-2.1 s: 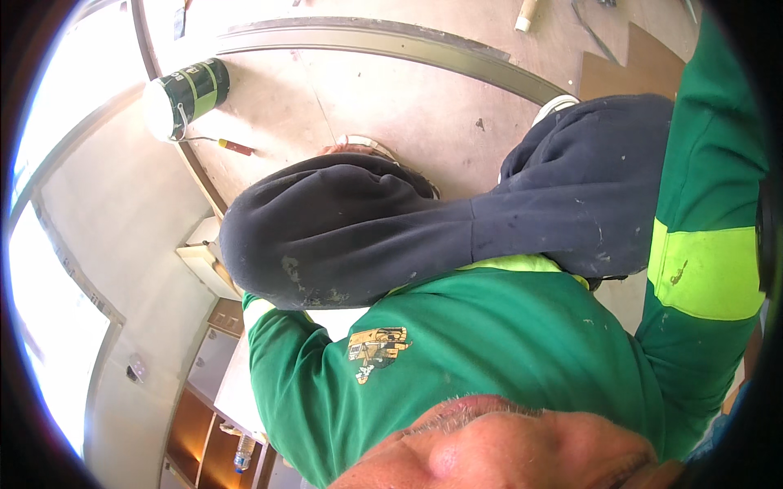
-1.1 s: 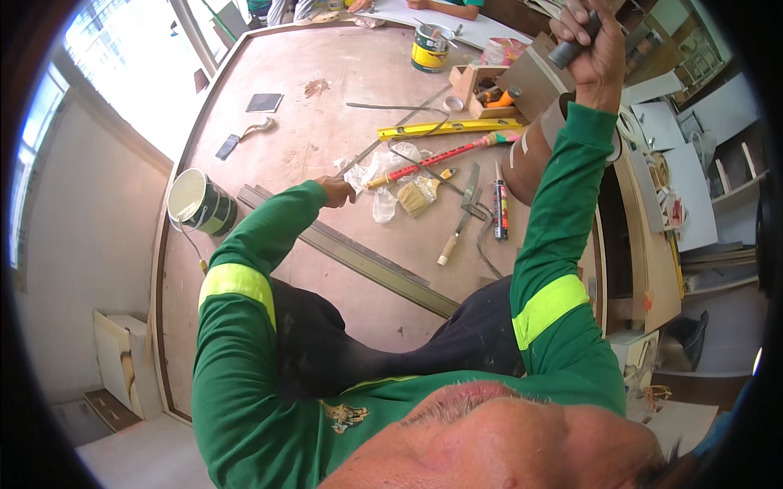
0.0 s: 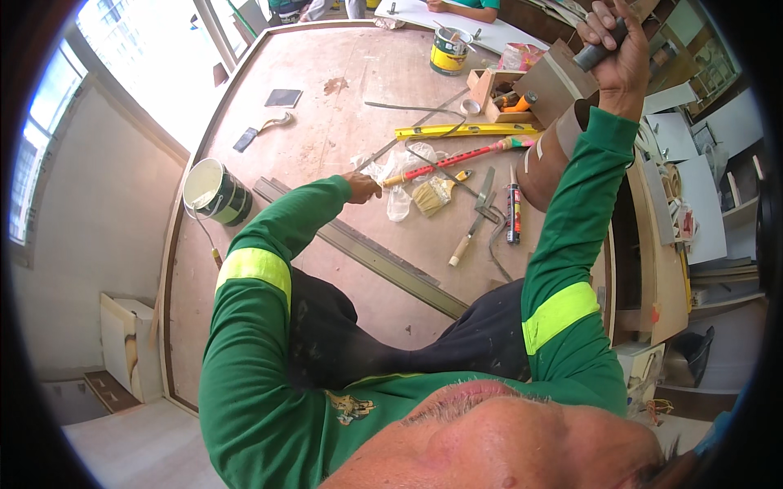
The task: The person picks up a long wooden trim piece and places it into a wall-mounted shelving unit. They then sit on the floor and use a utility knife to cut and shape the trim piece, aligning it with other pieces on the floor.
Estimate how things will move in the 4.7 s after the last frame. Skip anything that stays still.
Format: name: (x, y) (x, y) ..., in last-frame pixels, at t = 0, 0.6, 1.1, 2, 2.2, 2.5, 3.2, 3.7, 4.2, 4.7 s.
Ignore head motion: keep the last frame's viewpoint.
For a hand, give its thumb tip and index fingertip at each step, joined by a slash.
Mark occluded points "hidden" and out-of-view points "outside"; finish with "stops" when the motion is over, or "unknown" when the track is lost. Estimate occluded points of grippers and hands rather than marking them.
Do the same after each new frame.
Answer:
dark-handled utility knife: (599, 46) (609, 49) (611, 52) hidden hidden hidden hidden hidden (575, 62) outside
left hand: (365, 194)/(378, 196) (360, 198)/(376, 200) (362, 210)/(374, 210) (360, 216)/(370, 214) (356, 212)/(368, 213) (359, 216)/(369, 214) (359, 216)/(367, 211) (359, 216)/(370, 212) (414, 81)/(419, 71) (431, 3)/outside
right hand: outside (637, 3)/outside (644, 12)/outside (645, 13)/(629, 2) (632, 7)/outside (638, 9)/(631, 12) (646, 11)/(633, 7) (642, 10)/(630, 7) outside outside

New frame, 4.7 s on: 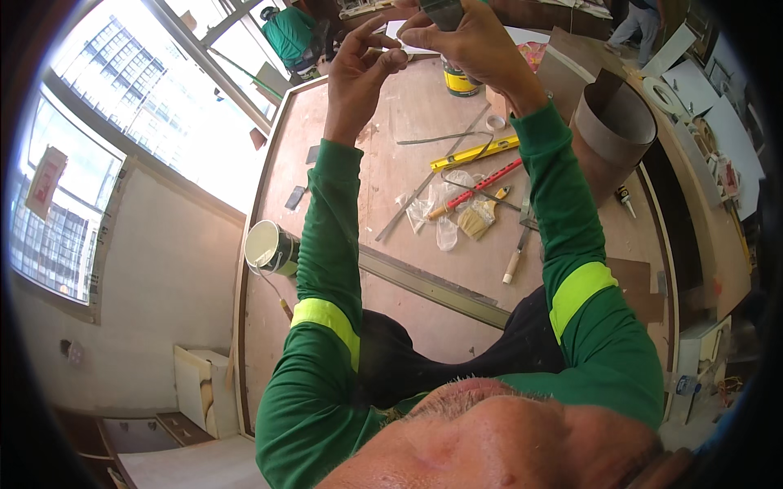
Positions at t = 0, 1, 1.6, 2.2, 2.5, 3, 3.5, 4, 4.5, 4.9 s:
dark-handled utility knife: (442, 12) (448, 19) (495, 10) (447, 30) (418, 45) (429, 34) (398, 141) (382, 203) (372, 239) (370, 246)
left hand: (399, 54)/(383, 21) (406, 59)/(385, 17) (377, 52)/(365, 21) (396, 66)/(380, 24) (395, 71)/(381, 28) (399, 67)/(381, 28) (391, 58)/(380, 23) (341, 205)/(326, 188) (365, 261)/(329, 244) (368, 264)/(330, 247)
right hand: (407, 32)/(405, 5) (436, 34)/(436, 18) (474, 18)/outside (398, 65)/(400, 45) (401, 67)/(394, 50) (410, 51)/(409, 45) (402, 58)/(399, 56) (407, 71)/(411, 94) (377, 244)/(387, 244) (375, 248)/(381, 249)

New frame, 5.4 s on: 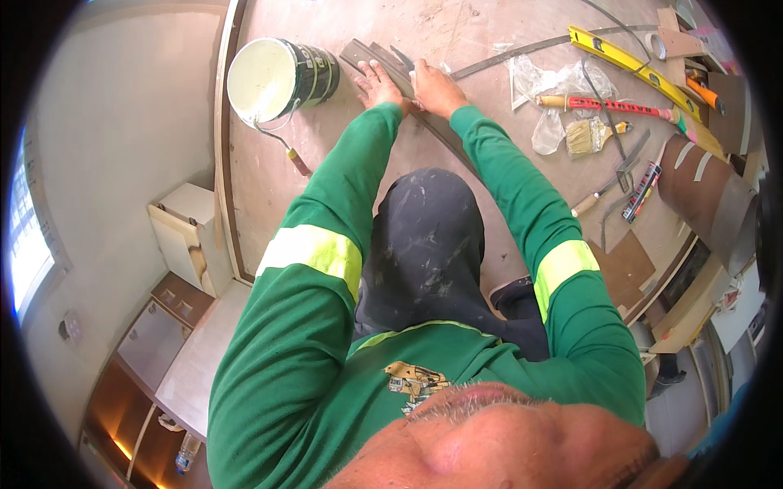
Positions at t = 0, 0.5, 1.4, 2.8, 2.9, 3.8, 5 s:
dark-handled utility knife: (407, 64) (389, 59) (383, 54) (384, 54) (382, 55) (385, 64) (497, 173)
right hand: (412, 72)/(420, 71) (397, 66)/(404, 61) (387, 69)/(396, 63) (393, 69)/(400, 62) (392, 69)/(399, 63) (390, 64)/(395, 61) (504, 189)/(504, 181)

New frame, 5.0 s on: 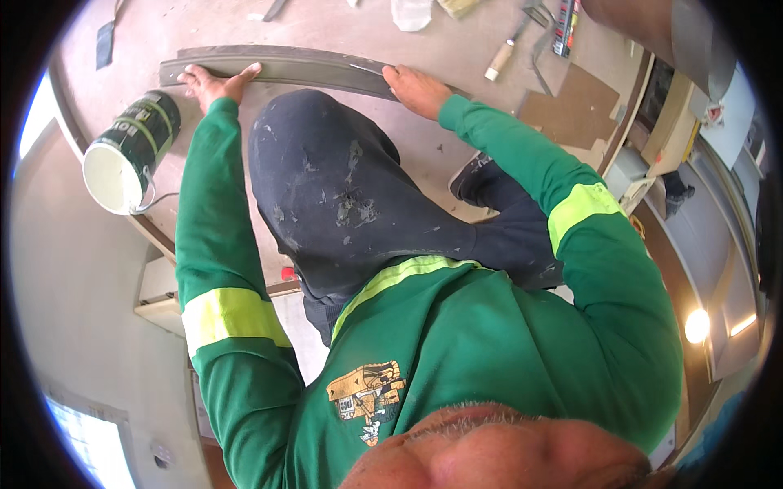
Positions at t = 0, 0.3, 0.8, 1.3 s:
dark-handled utility knife: (379, 72) (421, 86) (466, 104) hidden
right hand: (396, 84)/(393, 76) (437, 102)/(434, 94) (485, 119)/(480, 110) (498, 119)/(498, 111)

